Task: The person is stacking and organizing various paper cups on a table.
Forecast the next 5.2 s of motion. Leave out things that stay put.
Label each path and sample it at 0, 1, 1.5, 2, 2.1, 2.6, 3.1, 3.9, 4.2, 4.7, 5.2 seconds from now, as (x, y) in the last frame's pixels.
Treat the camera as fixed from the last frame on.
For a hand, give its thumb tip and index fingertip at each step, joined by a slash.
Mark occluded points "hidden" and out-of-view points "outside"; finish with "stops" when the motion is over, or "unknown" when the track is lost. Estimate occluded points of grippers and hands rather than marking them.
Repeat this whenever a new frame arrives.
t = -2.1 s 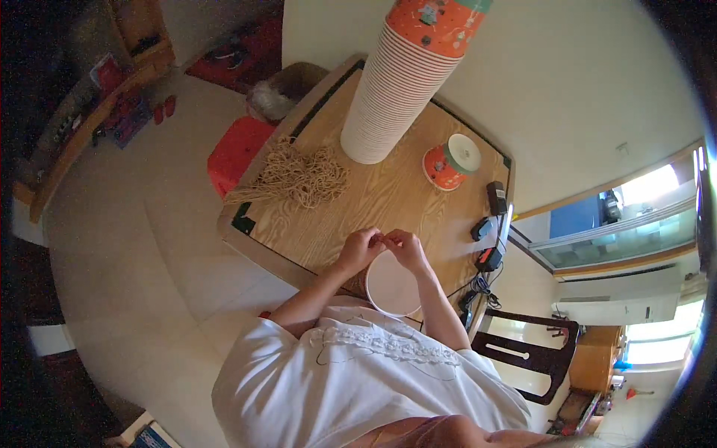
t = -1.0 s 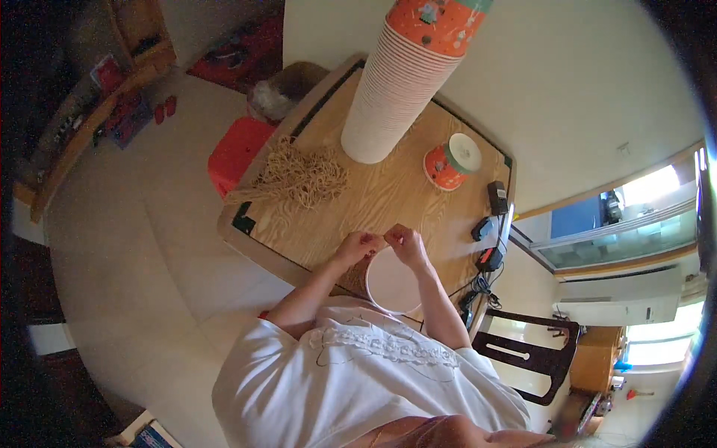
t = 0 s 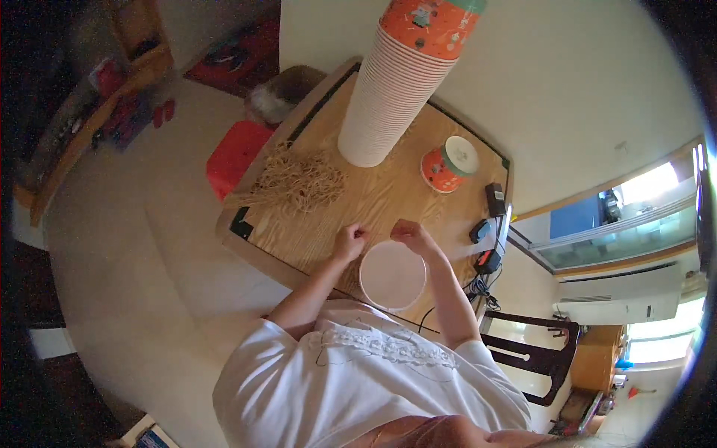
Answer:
orange printed paper cup: (392, 274) (384, 286) (385, 284) (384, 284) (385, 284) (386, 285) (385, 285) (385, 286) (385, 288) (395, 276) (390, 275)
piece of tan twine: (378, 233) (388, 244) (386, 242) (387, 240) (389, 241) (388, 239) (385, 240) (387, 244) (387, 246) hidden hidden
left hand: (369, 233)/(366, 233) (386, 242)/(384, 242) (386, 238)/(384, 237) (387, 235)/(385, 234) (391, 235)/(388, 236) (388, 234)/(384, 233) (382, 232)/(379, 231) (386, 241)/(384, 240) (384, 243)/(381, 242) (400, 249)/(405, 231) (362, 256)/(363, 245)
right hand: (392, 236)/(393, 236) (395, 241)/(391, 248) (391, 238)/(388, 243) (391, 240)/(388, 244) (391, 241)/(387, 245) (392, 241)/(389, 246) (392, 245)/(390, 249) (391, 246)/(389, 251) (392, 250)/(392, 255) (380, 277)/(376, 263) (429, 272)/(425, 272)

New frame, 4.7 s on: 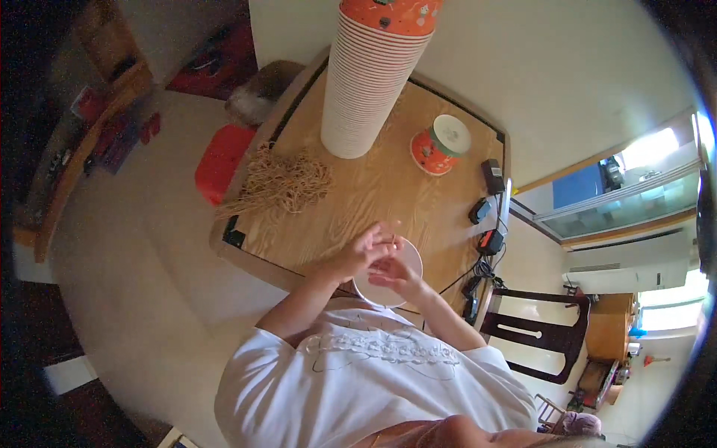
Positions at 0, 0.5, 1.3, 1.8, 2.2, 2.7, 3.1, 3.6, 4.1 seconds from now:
orange printed paper cup: (390, 272) (387, 268) (389, 247) (375, 268) (374, 267) (377, 263) (378, 263) (377, 266) (384, 262)
piece of tan twine: hidden hidden (407, 240) (388, 265) (378, 264) (379, 258) (380, 263) (384, 263) (403, 268)
left hand: (391, 245)/(396, 224) (356, 252)/(357, 241) (345, 254)/(355, 232) (343, 277)/(356, 255) (358, 274)/(365, 261) (376, 262)/(373, 256) (373, 279)/(378, 269) (357, 273)/(363, 247) (351, 270)/(362, 242)
right hand: (375, 274)/(370, 260) (428, 262)/(424, 261) (424, 225)/(423, 217) (394, 272)/(393, 270) (385, 266)/(383, 263) (385, 261)/(387, 256) (387, 263)/(388, 258) (391, 262)/(391, 258) (418, 255)/(406, 235)

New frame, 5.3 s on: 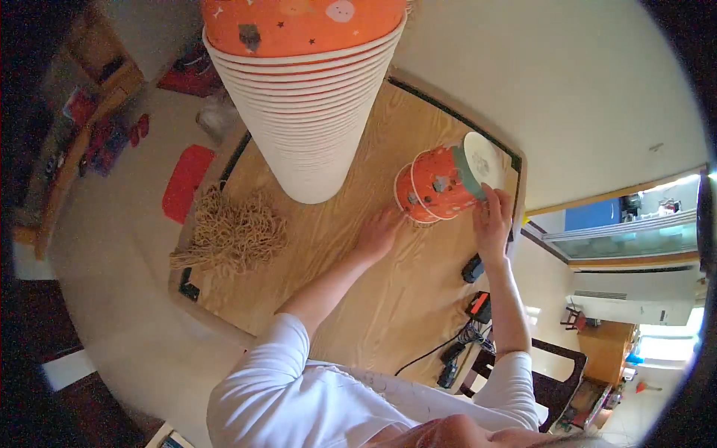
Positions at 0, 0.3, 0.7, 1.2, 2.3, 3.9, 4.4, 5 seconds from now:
orange printed paper cup: (456, 177) (447, 180) (441, 184) stops
right hand: (482, 206)/(487, 186) (464, 213)/(464, 192) (455, 218)/(450, 197) (455, 215)/(450, 198) (455, 207)/(457, 197) (457, 212)/(453, 201) (456, 212)/(454, 203) (422, 227)/(425, 223)

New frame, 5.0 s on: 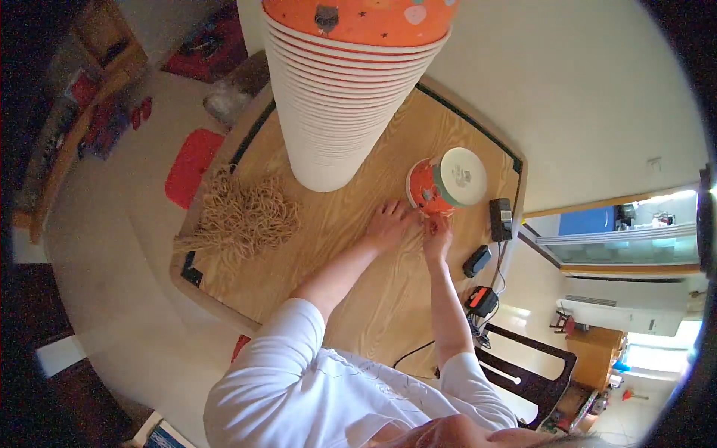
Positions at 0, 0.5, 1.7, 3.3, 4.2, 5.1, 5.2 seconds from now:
orange printed paper cup: (361, 20) (361, 20) (361, 20) outside (656, 276) (403, 306) (499, 302)
orange printed paper cup: hidden hidden hidden hidden hidden (307, 330) (287, 320)
left hand: (406, 223)/(415, 208) (424, 221)/(424, 217) (426, 217)/(425, 220) (256, 300)/(257, 297) (261, 306)/(266, 299) (254, 304)/(289, 290) (231, 308)/(261, 289)
right hand: (428, 220)/(431, 216) (428, 223)/(431, 217) (462, 205)/(469, 192) unknown

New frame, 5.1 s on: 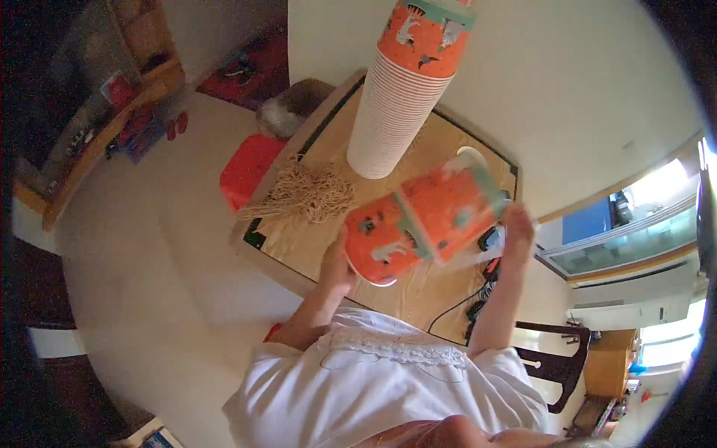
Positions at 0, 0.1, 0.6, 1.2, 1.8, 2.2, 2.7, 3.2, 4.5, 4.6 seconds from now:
orange printed paper cup: (450, 208) (499, 163) (444, 29) (428, 55) stops
orange printed paper cup: (383, 240) (374, 227) (371, 256) (395, 252) stops
piece of tan twine: hidden hidden hidden hidden hidden hidden (342, 155) (369, 277) (378, 264) (381, 264)
left hand: (340, 227)/(362, 224) (322, 227)/(343, 220) (380, 291)/(376, 291) (318, 246)/(318, 242) (318, 189)/(316, 189) (314, 167)/(309, 168) (338, 153)/(338, 153) (366, 276)/(364, 277) (375, 260)/(376, 263) (376, 261)/(377, 265)
right hand: (507, 215)/(510, 210) (550, 184)/(551, 180) (492, 3)/outside (411, 256)/(412, 237) (427, 250)/(430, 240) (427, 257)/(430, 246) (433, 255)/(437, 244) (376, 283)/(375, 275) (397, 264)/(396, 248) (390, 269)/(387, 253)

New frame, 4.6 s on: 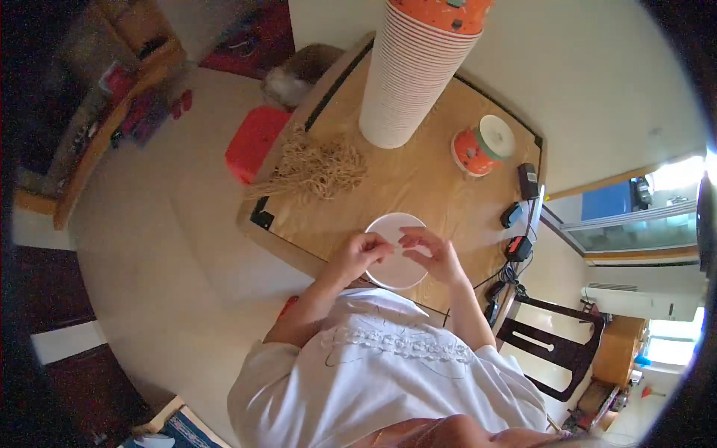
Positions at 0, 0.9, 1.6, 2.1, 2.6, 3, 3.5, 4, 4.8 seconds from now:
orange printed paper cup: (398, 252) (397, 250) (397, 250) (397, 251) (396, 250) (410, 260) (420, 270) (423, 268) (419, 274)
piece of tan twine: (397, 249) (435, 241) (433, 246) (433, 247) (434, 244) (446, 221) (426, 227) (428, 226) (419, 234)
left hand: (390, 246)/(392, 249) (421, 251)/(420, 249) (425, 249)/(424, 249) (425, 251)/(423, 249) (426, 246)/(426, 240) (422, 222)/(419, 221) (425, 231)/(424, 229) (428, 231)/(423, 232) (416, 235)/(411, 231)
right hand: (406, 253)/(403, 235) (446, 241)/(444, 243) (436, 254)/(436, 249) (437, 253)/(436, 248) (436, 252)/(437, 249) (438, 231)/(438, 228) (431, 222)/(431, 220) (434, 225)/(431, 221) (428, 229)/(430, 232)

